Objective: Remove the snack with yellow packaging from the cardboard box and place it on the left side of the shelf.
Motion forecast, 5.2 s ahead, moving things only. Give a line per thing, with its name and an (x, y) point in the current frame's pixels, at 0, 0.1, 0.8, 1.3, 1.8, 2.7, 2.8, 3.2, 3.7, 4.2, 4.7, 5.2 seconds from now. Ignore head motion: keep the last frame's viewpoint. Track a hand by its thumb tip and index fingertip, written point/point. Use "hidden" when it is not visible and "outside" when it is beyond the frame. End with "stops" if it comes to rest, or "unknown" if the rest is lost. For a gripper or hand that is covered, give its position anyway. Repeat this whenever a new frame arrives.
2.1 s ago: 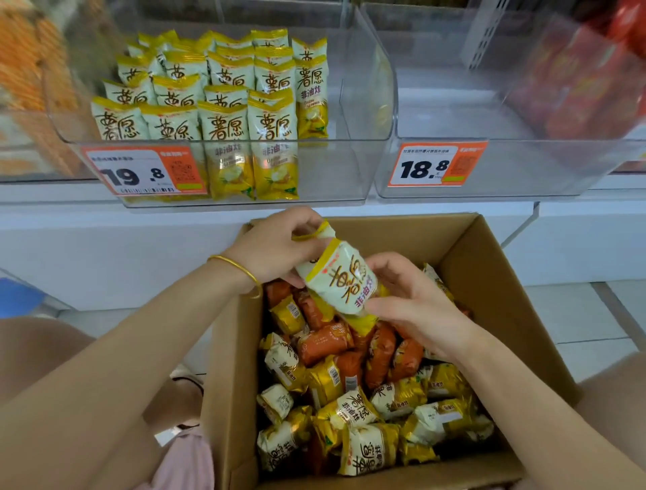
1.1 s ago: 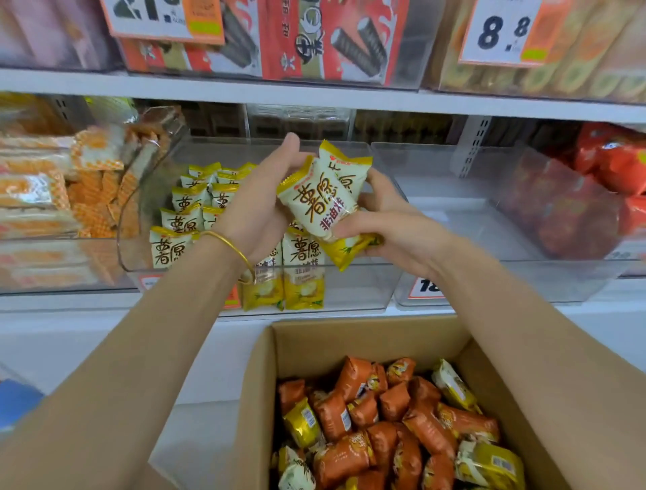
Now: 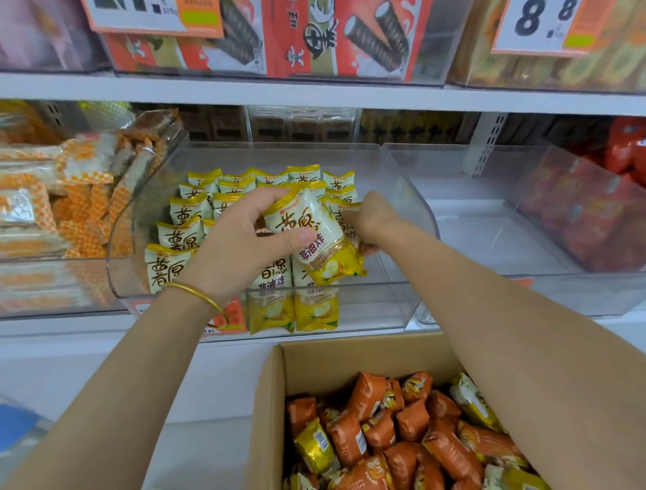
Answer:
yellow and white snack packet: (346, 222) (346, 221) (346, 212) (346, 206) stops
yellow and white snack packet: (315, 237) (314, 239) (335, 232) (356, 254) (353, 256) stops
yellow and white snack packet: (472, 399) (472, 399) (472, 399) (472, 399) (472, 399) (472, 399) (473, 391) (465, 393) (453, 432) (384, 450) (388, 431) (367, 394)
yellow and white snack packet: (513, 479) (513, 479) (513, 479) (513, 479) (513, 479) (513, 479) (513, 479) (513, 479) (513, 479) outside (468, 468) (443, 448)
left hand: (319, 231)/(304, 199) (318, 230)/(303, 197) (347, 224)/(324, 180) (319, 262)/(319, 232) (318, 259)/(319, 235) (401, 471)/(407, 467) (403, 466)/(408, 462) (402, 464)/(401, 462) (442, 468)/(426, 393) (419, 467)/(391, 443) (407, 433)/(402, 427) (377, 392)/(379, 381)
right hand: (344, 216)/(357, 215) (348, 212)/(359, 207) (332, 215)/(328, 191) (364, 238)/(348, 213) (345, 262)/(358, 217) (471, 437)/(466, 415) (476, 421)/(468, 400) (467, 414)/(457, 400) (470, 428)/(462, 412) outside/(498, 461) (462, 440)/(465, 428) (446, 437)/(430, 420)

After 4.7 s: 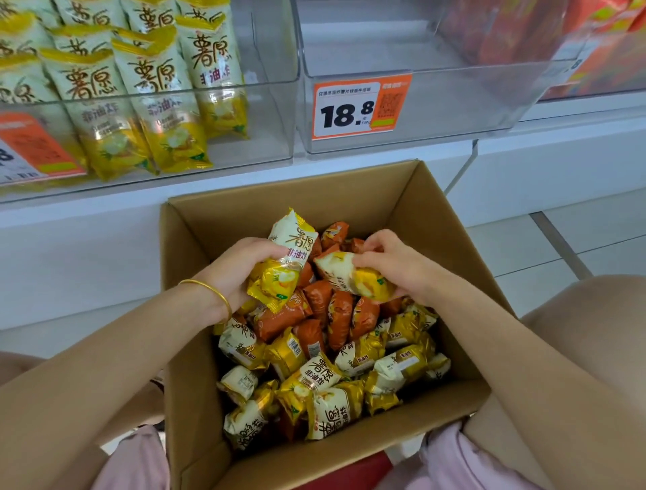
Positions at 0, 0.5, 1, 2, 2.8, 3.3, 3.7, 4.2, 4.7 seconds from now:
yellow and white snack packet: (283, 260) (253, 228) (250, 208) (217, 105) stops
yellow and white snack packet: (353, 276) (321, 258) (309, 221) outside outside outside outside outside outside
left hand: (294, 255)/(298, 256) (259, 221)/(265, 214) (246, 206)/(256, 190) (139, 69)/(161, 84) (200, 61)/(228, 49) outside/(4, 49) outside outside outside
right hand: (352, 257)/(358, 249) (327, 251)/(318, 242) (298, 237)/(290, 193) (132, 10)/(147, 6) outside outside outside outside outside

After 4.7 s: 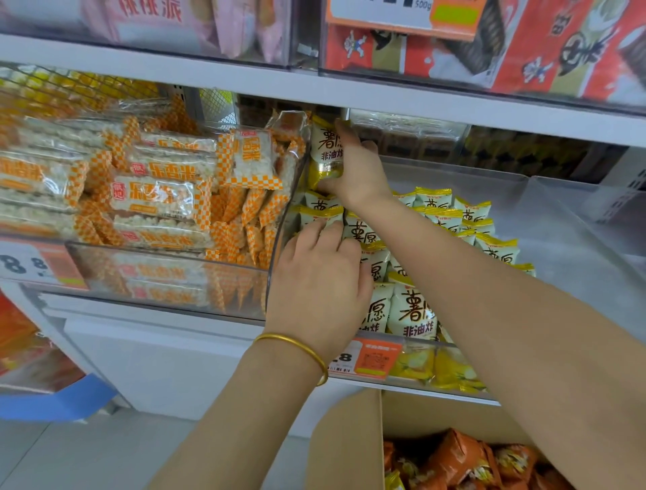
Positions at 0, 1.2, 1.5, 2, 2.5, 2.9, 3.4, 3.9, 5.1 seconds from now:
yellow and white snack packet: (325, 154) hidden hidden hidden hidden hidden hidden (328, 167) (328, 167)
yellow and white snack packet: outside outside outside outside outside outside outside outside (405, 238)
yellow and white snack packet: outside outside outside outside outside outside outside outside (435, 154)
left hand: (362, 259)/(347, 261) outside outside outside outside/(451, 477) outside (463, 484)/(486, 477) outside/(512, 477) (315, 275)/(308, 252)
right hand: (316, 181)/(336, 119) outside outside outside outside outside outside outside (372, 238)/(394, 169)

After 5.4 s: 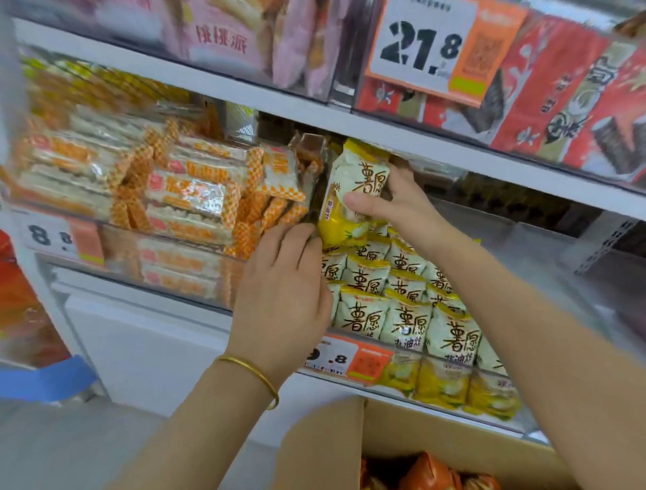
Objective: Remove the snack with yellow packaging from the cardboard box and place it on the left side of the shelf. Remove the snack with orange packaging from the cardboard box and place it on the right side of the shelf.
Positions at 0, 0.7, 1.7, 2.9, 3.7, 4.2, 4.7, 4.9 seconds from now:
yellow and white snack packet: (349, 202) (362, 192) (335, 196) (287, 194) stops
yellow and white snack packet: (363, 154) (339, 175) stops
left hand: (317, 274)/(312, 245) (318, 275)/(321, 252) (316, 274)/(320, 258) outside outside outside outside/(518, 478) outside/(529, 477)
right hand: (336, 201)/(347, 170) (354, 193)/(353, 180) (320, 218)/(341, 192) outside outside outside outside outside/(600, 489)

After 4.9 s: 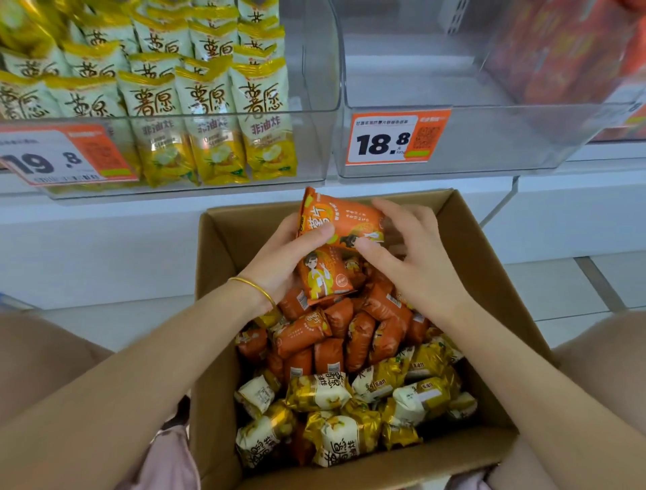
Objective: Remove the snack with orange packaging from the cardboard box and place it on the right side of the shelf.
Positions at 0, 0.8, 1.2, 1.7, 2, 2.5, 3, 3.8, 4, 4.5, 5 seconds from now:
orange snack packet: (341, 220) (439, 184) outside (358, 43) (351, 37) (351, 55) (352, 55) (350, 53) (354, 54) (349, 59) (349, 59)
orange snack packet: (325, 273) (362, 162) outside (339, 12) outside (346, 9) stops
orange snack packet: (425, 295) (425, 295) (425, 295) (425, 295) (425, 295) (425, 295) (425, 295) (425, 295) (425, 295) (425, 295) (404, 290)
left hand: (333, 229)/(327, 213) (392, 202)/(343, 22) outside (354, 78)/(343, 70) (352, 66)/(344, 71) (351, 69)/(345, 71) (352, 64)/(349, 70) (353, 64)/(350, 66) (353, 62)/(350, 64) (357, 127)/(365, 116) (332, 278)/(324, 283)
right hand: (355, 238)/(371, 198) (461, 199)/(393, 144) outside (344, 48)/(341, 30) (333, 38)/(336, 27) (333, 61)/(357, 38) (333, 62)/(348, 46) (337, 52)/(362, 40) (334, 57)/(361, 46) (404, 94)/(410, 42) (418, 308)/(409, 279)

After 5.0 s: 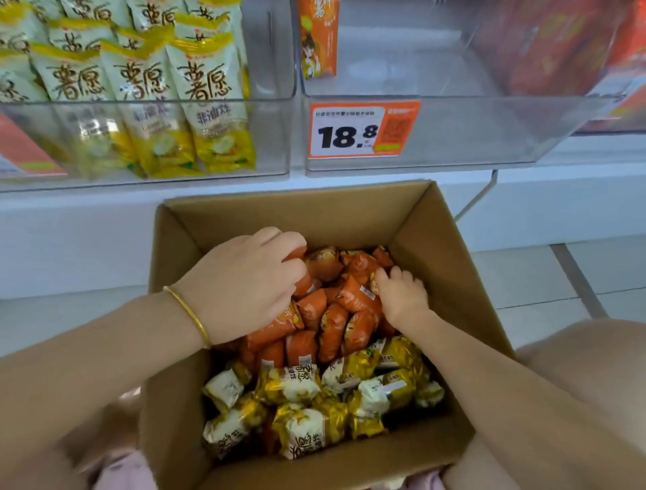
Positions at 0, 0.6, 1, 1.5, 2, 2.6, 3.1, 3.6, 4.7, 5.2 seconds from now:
orange snack packet: (378, 283) (337, 307) (337, 308) (366, 251) (394, 212) (390, 218) (384, 234) (429, 116) (338, 60) (327, 65)
orange snack packet: (358, 297) (366, 333) (365, 335) (322, 267) (309, 239) (308, 230) (316, 244) (371, 95) (305, 12) outside
left hand: (292, 284)/(287, 286) (307, 281)/(305, 273) (310, 272)/(312, 262) (320, 231)/(331, 242) (346, 258)/(318, 217) (321, 254)/(318, 190) (329, 199)/(330, 164) (326, 41)/(345, 39) (314, 52)/outside (313, 54)/outside
right hand: (391, 302)/(384, 271) (325, 323)/(340, 288) (328, 327)/(340, 297) (353, 277)/(335, 229) (374, 224)/(367, 193) (393, 209)/(383, 176) (390, 241)/(370, 199) (466, 100)/(394, 65) (328, 63)/(328, 40) (317, 86)/(310, 60)

